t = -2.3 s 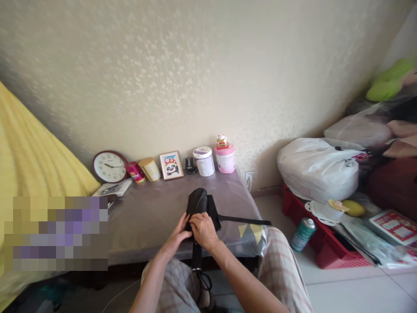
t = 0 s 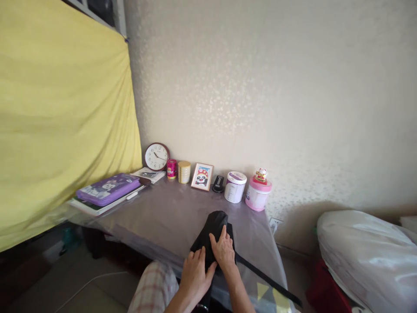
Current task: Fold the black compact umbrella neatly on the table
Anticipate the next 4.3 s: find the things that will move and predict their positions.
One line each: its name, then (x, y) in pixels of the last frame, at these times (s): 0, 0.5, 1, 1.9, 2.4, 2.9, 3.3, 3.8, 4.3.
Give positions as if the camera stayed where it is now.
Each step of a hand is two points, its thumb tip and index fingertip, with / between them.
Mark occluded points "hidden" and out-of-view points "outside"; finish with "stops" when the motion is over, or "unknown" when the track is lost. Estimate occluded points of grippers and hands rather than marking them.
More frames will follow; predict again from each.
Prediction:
black compact umbrella: (212, 244) (213, 245) (219, 245) (230, 244) (228, 241) (229, 245) (230, 244) (229, 247) (214, 238)
left hand: (213, 262)/(206, 248) (214, 267)/(201, 253) (212, 285)/(217, 252) (242, 287)/(241, 294) (232, 291)/(225, 274) (235, 294)/(233, 289) (223, 290)/(218, 270) (226, 287)/(227, 288) (210, 285)/(208, 270)

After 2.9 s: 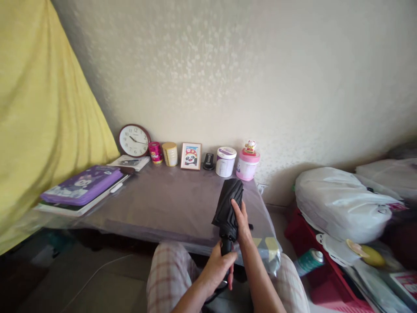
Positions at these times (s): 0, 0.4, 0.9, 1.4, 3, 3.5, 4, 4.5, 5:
black compact umbrella: (228, 215) (228, 213) (229, 217) (214, 212) (223, 207) (224, 208) (226, 207) (227, 209) (220, 210)
left hand: (238, 252)/(236, 248) (226, 249)/(220, 235) (231, 249)/(231, 248) (216, 249)/(212, 238) (224, 237)/(220, 232) (218, 240)/(211, 229) (224, 237)/(215, 223) (228, 223)/(214, 202) (223, 219)/(219, 208)
right hand: (233, 201)/(236, 195) (231, 200)/(242, 195) (234, 199)/(237, 196) (216, 197)/(225, 190) (228, 191)/(229, 191) (228, 192)/(230, 191) (230, 192)/(228, 193) (229, 197)/(232, 198) (222, 201)/(229, 192)

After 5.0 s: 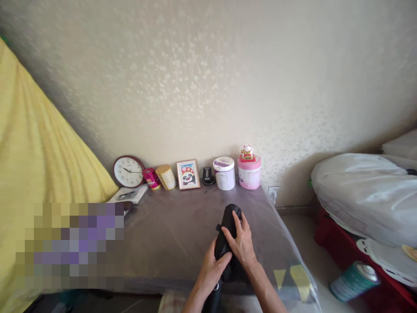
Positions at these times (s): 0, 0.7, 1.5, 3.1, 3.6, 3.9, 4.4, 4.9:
black compact umbrella: (225, 240) (219, 239) (223, 246) (231, 250) (223, 253) stops
right hand: (225, 228)/(233, 213) (229, 242)/(229, 249) (220, 236)/(218, 238) (239, 221)/(226, 229) (238, 227)/(238, 219) (215, 239)/(209, 237) (222, 231)/(217, 228) (259, 231)/(256, 229)

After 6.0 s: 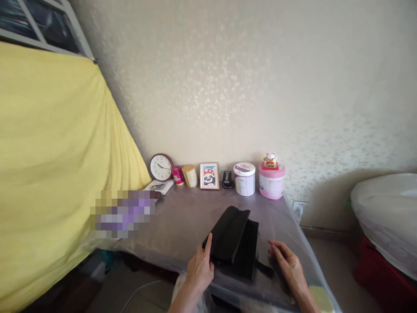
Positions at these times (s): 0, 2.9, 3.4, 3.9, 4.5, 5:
black compact umbrella: (230, 243) (239, 233) (242, 239) (253, 246) stops
left hand: (207, 262)/(209, 234) (231, 256)/(228, 239) (230, 266)/(226, 246) (238, 279)/(231, 247) (244, 284)/(235, 251) (252, 288)/(238, 252)

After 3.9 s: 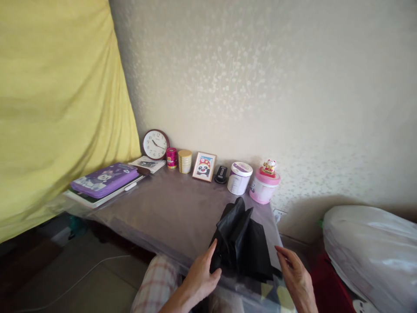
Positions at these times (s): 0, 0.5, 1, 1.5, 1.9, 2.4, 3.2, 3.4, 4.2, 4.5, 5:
left hand: (218, 270)/(215, 240) (222, 276)/(218, 244) (228, 280)/(221, 246) (229, 284)/(224, 247) (227, 284)/(226, 250) (223, 280)/(217, 250) (226, 279)/(223, 237) (225, 277)/(222, 238) (226, 278)/(222, 240) (227, 276)/(222, 240) (228, 272)/(222, 239)
right hand: (278, 255)/(274, 249) (230, 256)/(242, 236) (224, 251)/(246, 233) (231, 241)/(235, 223) (217, 240)/(219, 230) (221, 241)/(214, 237) (230, 240)/(226, 232) (227, 230)/(223, 222) (228, 208)/(226, 209) (255, 212)/(259, 205) (254, 257)/(266, 244)

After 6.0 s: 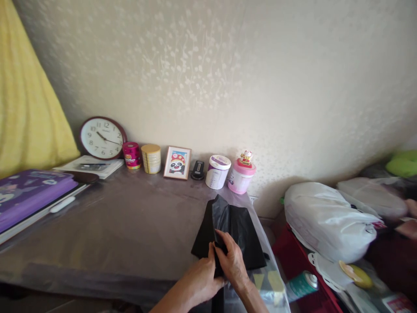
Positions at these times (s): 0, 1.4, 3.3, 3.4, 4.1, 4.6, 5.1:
left hand: (224, 279)/(214, 248) (221, 220)/(225, 211) (219, 250)/(222, 232) (219, 250)/(222, 232) (209, 245)/(211, 241) (212, 218)/(217, 217) (226, 226)/(231, 219)
right hand: (219, 247)/(214, 232) (215, 259)/(206, 257) (247, 251)/(249, 243) unknown

